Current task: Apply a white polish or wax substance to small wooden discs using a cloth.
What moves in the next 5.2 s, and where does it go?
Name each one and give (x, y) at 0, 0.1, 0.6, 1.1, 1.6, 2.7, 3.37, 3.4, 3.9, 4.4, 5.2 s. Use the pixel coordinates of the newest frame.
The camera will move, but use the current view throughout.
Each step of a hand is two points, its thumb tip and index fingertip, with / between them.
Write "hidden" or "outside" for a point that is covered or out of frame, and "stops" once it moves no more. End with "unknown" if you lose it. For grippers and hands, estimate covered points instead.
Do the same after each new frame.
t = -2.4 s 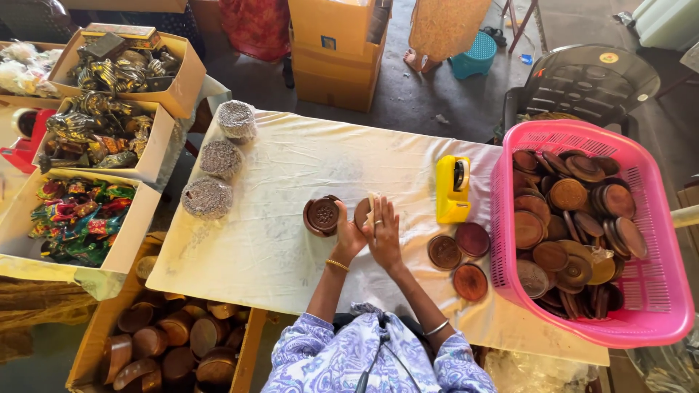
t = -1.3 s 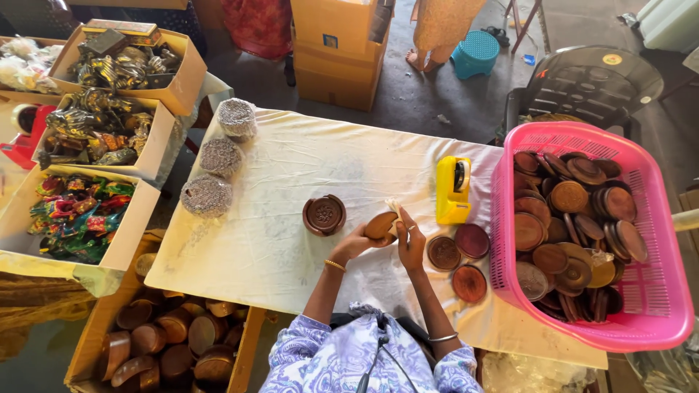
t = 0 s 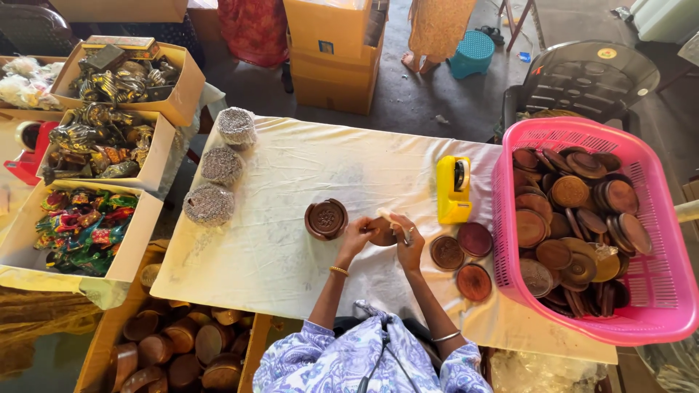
round brown wooden disc: (381, 231) (375, 229) (376, 227) (379, 213) (380, 224) (376, 236) (378, 234) (378, 235) (378, 235) (378, 236) (374, 218)
small off-white polishing cloth: (388, 218) (382, 222) (380, 219) (386, 237) (377, 216) (377, 225) (379, 221) (380, 218) (382, 212) (379, 213) (384, 224)
left hand: (379, 226)/(376, 220) (380, 230)/(376, 223) (377, 224)/(375, 221) (370, 213)/(372, 212) (375, 229)/(377, 224) (379, 238)/(375, 231) (381, 233)/(383, 222) (381, 231)/(383, 222) (379, 221)/(380, 221) (379, 222)/(379, 221) (368, 219)/(360, 211)
right hand: (393, 225)/(393, 214) (388, 230)/(382, 217) (389, 224)/(386, 214) (389, 229)/(390, 221) (385, 231)/(376, 216) (387, 228)/(388, 220) (384, 229)/(385, 216) (387, 227)/(388, 215) (392, 218)/(390, 215) (390, 220)/(390, 213) (385, 226)/(393, 209)

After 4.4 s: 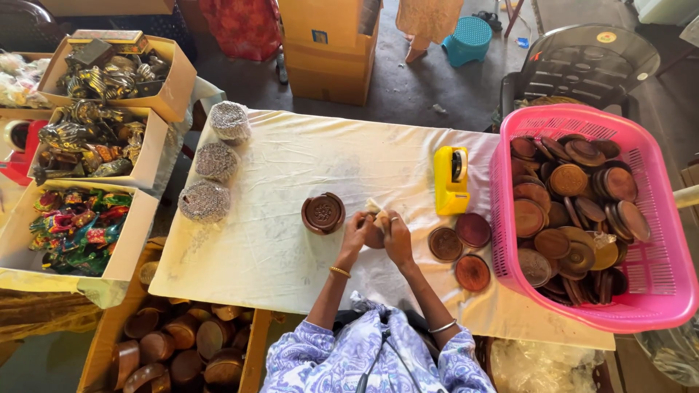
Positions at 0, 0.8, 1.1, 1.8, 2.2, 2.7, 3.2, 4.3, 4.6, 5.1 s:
round brown wooden disc: (374, 231) (369, 214) (359, 221) (350, 215) (358, 216) (355, 225) (369, 217) (354, 221) stops
small off-white polishing cloth: (374, 209) (378, 220) (362, 213) (357, 217) (366, 209) (359, 212) (352, 217) (366, 215) (363, 217) (367, 210)
left hand: (374, 218)/(374, 217) (363, 215)/(355, 207) (349, 207)/(376, 202) (339, 204)/(363, 198) (344, 206)/(370, 199) (347, 208)/(374, 202) (347, 209)/(375, 202) (336, 205)/(363, 199) (342, 204)/(366, 198) (344, 204)/(367, 199)
right hand: (384, 215)/(384, 208) (379, 222)/(387, 205) (369, 223)/(370, 202) (359, 230)/(361, 207) (366, 223)/(370, 201) (361, 224)/(360, 204) (364, 230)/(355, 214) (373, 228)/(366, 216) (370, 231)/(363, 221) (370, 225)/(367, 204)

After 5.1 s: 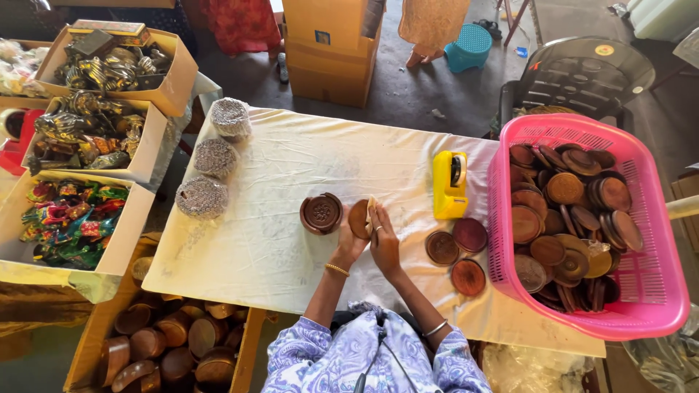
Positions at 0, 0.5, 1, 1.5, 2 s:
round brown wooden disc: (362, 219) (359, 228) (358, 229) (309, 221) (279, 231)
small off-white polishing cloth: (371, 212) (364, 211) (361, 240) (410, 230) (417, 236)
left hand: (348, 205)/(370, 201) (351, 212)/(380, 209) (362, 216)/(357, 207) (303, 216)/(303, 213) (272, 231)/(272, 228)
right hand: (373, 228)/(371, 207) (353, 242)/(365, 211) (358, 253)/(359, 231) (396, 239)/(416, 219) (326, 238)/(315, 195)

